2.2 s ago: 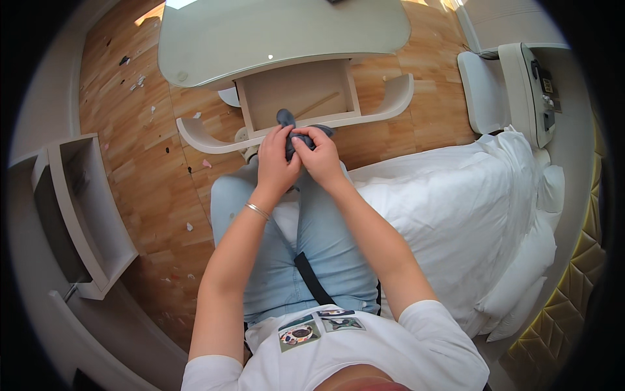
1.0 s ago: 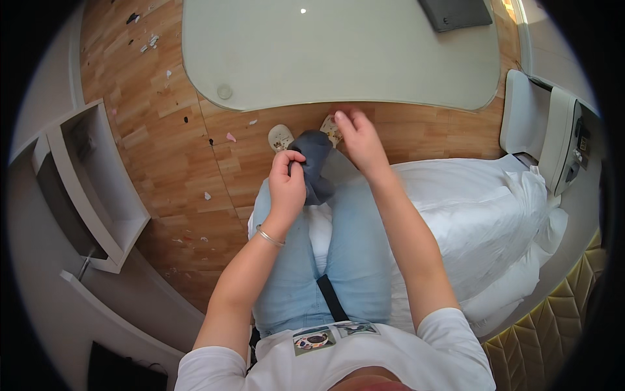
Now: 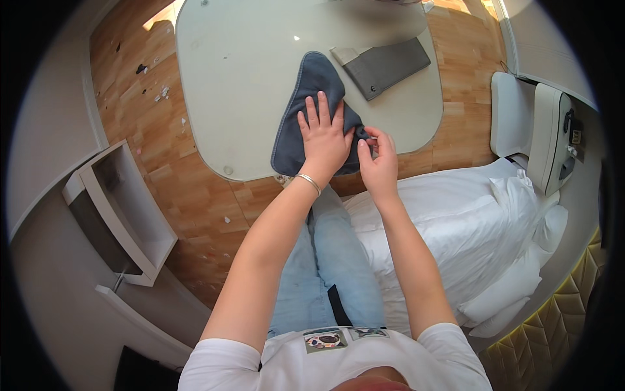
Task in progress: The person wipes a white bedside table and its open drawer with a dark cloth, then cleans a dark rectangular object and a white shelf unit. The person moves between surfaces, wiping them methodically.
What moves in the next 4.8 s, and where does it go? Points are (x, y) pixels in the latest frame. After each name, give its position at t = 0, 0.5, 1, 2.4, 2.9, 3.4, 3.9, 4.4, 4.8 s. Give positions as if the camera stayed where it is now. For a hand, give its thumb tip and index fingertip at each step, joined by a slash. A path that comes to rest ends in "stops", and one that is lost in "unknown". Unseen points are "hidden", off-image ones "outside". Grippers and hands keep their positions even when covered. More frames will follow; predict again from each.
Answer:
dark blue-gray cloth: (309, 109) (286, 129) (320, 130) outside hidden hidden hidden outside outside
gray and beige rectangular case: (383, 65) (382, 55) (360, 109) outside hidden hidden hidden hidden hidden
left hand: (352, 131)/(342, 103) (309, 158)/(306, 131) (338, 174)/(329, 135) unknown
right hand: (361, 142)/(366, 129) (349, 90)/(363, 70) (339, 138)/(342, 132) outside unknown

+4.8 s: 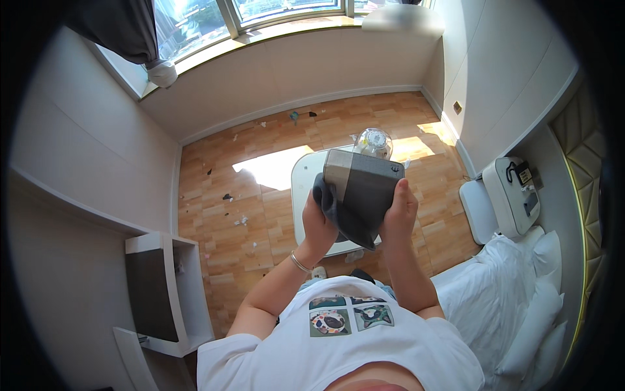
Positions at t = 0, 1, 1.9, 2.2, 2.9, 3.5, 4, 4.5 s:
dark blue-gray cloth: (336, 210) (331, 214) (347, 190) (348, 184) (325, 181) (346, 166) (337, 175) (335, 202)
gray and beige rectangular case: (362, 190) (364, 181) (375, 167) (375, 160) (362, 164) (380, 139) (378, 178) (374, 187)
left hand: (336, 196)/(330, 184) (327, 226)/(326, 216) (366, 221)/(361, 190) (369, 209)/(363, 174) (332, 171)/(338, 156) (371, 201)/(364, 162) (352, 163)/(341, 145) (346, 189)/(340, 174)
right hand: (400, 179)/(384, 195) (361, 190)/(384, 171) (374, 190)/(353, 188) (384, 189)/(360, 185) (372, 187)/(352, 180) (397, 174)/(368, 159) (370, 196)/(363, 186) (378, 200)/(370, 194)

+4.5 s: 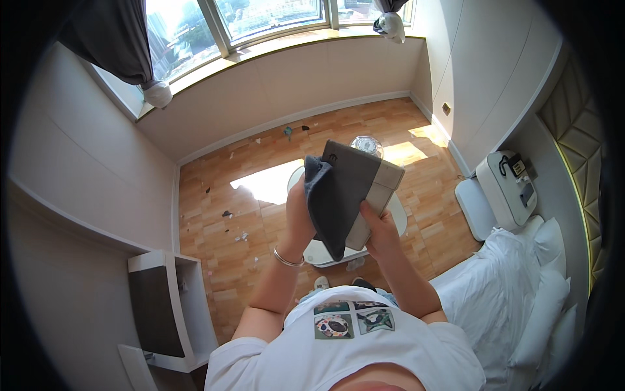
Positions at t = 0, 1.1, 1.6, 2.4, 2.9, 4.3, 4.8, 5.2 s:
dark blue-gray cloth: (325, 205) (304, 215) (293, 216) (293, 243) (272, 205) (305, 218) (344, 214) (334, 227)
gray and beige rectangular case: (361, 189) (357, 185) (320, 184) (322, 203) (307, 232) (330, 220) (314, 232) (355, 230)
left hand: (335, 192)/(328, 178) (318, 212)/(324, 203) (297, 205)/(297, 203) (317, 237)/(306, 216) (284, 215)/(287, 204) (327, 216)/(331, 207) (360, 241)/(358, 213) (351, 231)/(349, 213)
right hand: (366, 200)/(359, 196) (369, 197)/(359, 193) (360, 191)/(384, 173) (333, 187)/(332, 190) (323, 209)/(316, 214) (334, 226)/(337, 215) (365, 224)/(344, 223) (377, 222)/(359, 224)

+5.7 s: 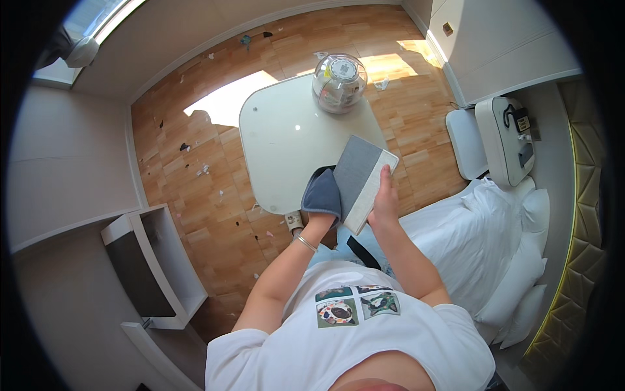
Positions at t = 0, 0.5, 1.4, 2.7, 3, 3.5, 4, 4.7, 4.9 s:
dark blue-gray cloth: (322, 193) (327, 183) (278, 223) (158, 277) (151, 277) (153, 275) (138, 264) (141, 239) (127, 241)
gray and beige rectangular case: (362, 181) (348, 123) (330, 159) hidden hidden hidden hidden hidden hidden
left hand: (335, 183)/(331, 172) (335, 168)/(337, 168) (268, 208)/(273, 211) (155, 295)/(159, 288) (159, 299)/(163, 300) (154, 276)/(152, 281) (136, 253)/(134, 259) (142, 239)/(139, 238) (131, 241)/(126, 239)
right hand: (389, 164)/(373, 162) (357, 139)/(354, 130) (289, 214)/(284, 201) (145, 255)/(149, 255) (134, 254)/(138, 251) (150, 261)/(150, 256) (133, 253)/(125, 250) (141, 238)/(136, 229) (130, 238)/(123, 231)

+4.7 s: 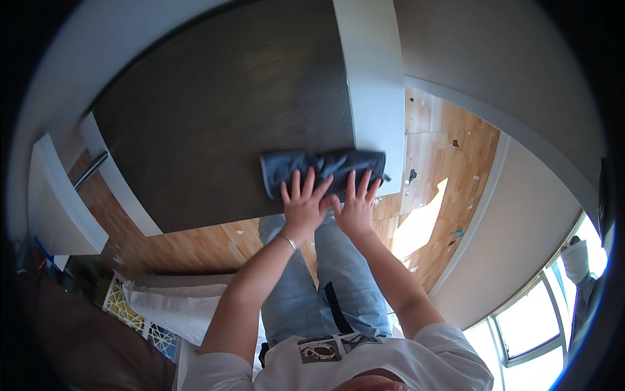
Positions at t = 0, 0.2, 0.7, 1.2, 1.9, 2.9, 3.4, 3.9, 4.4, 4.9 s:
dark blue-gray cloth: (323, 171) (326, 105) (350, 172) (346, 95) (370, 180) (349, 67) (347, 48) (354, 87) (354, 62) (367, 107)
left hand: (328, 197)/(330, 176) (327, 136)/(335, 114) (350, 195)/(359, 178) (334, 131)/(335, 109) (366, 198)/(380, 181) (343, 95)/(336, 66) (345, 95)/(337, 66) (343, 100)/(336, 73) (343, 96)/(337, 68) (353, 106)/(347, 94)
right hand: (331, 196)/(352, 171) (334, 131)/(359, 105) (355, 193)/(376, 174) (345, 86)/(372, 62) (393, 178)/(389, 178) (363, 44)/(392, 42) (351, 2)/outside (387, 93)/(391, 88) (377, 17)/(380, 15) (385, 134)/(399, 125)

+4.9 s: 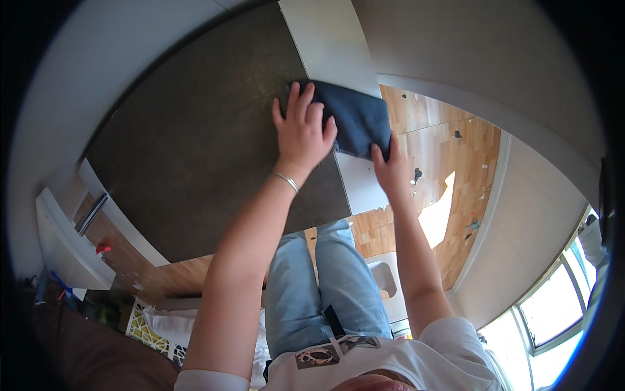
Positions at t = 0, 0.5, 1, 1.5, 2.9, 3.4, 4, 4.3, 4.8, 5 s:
dark blue-gray cloth: (347, 117) (271, 82) (307, 30) (189, 69) (213, 157) (175, 125) (265, 205) (210, 193) (252, 221) (224, 229)
left hand: (330, 120)/(321, 108) (304, 88)/(282, 61) (340, 40)/(319, 8) (210, 62)/(175, 52) (245, 152)/(217, 135) (202, 114)/(160, 111) (289, 199)/(260, 190) (232, 180)/(202, 178) (275, 208)/(247, 201) (239, 214)/(212, 214)
right hand: (371, 143)/(386, 130) (300, 139)/(300, 111) (275, 156)/(272, 129) (237, 121)/(235, 92) (240, 116)/(237, 88) (242, 112)/(239, 84) (253, 113)/(248, 85) (239, 178)/(227, 155) (264, 211)/(244, 194) (245, 221)/(225, 206)

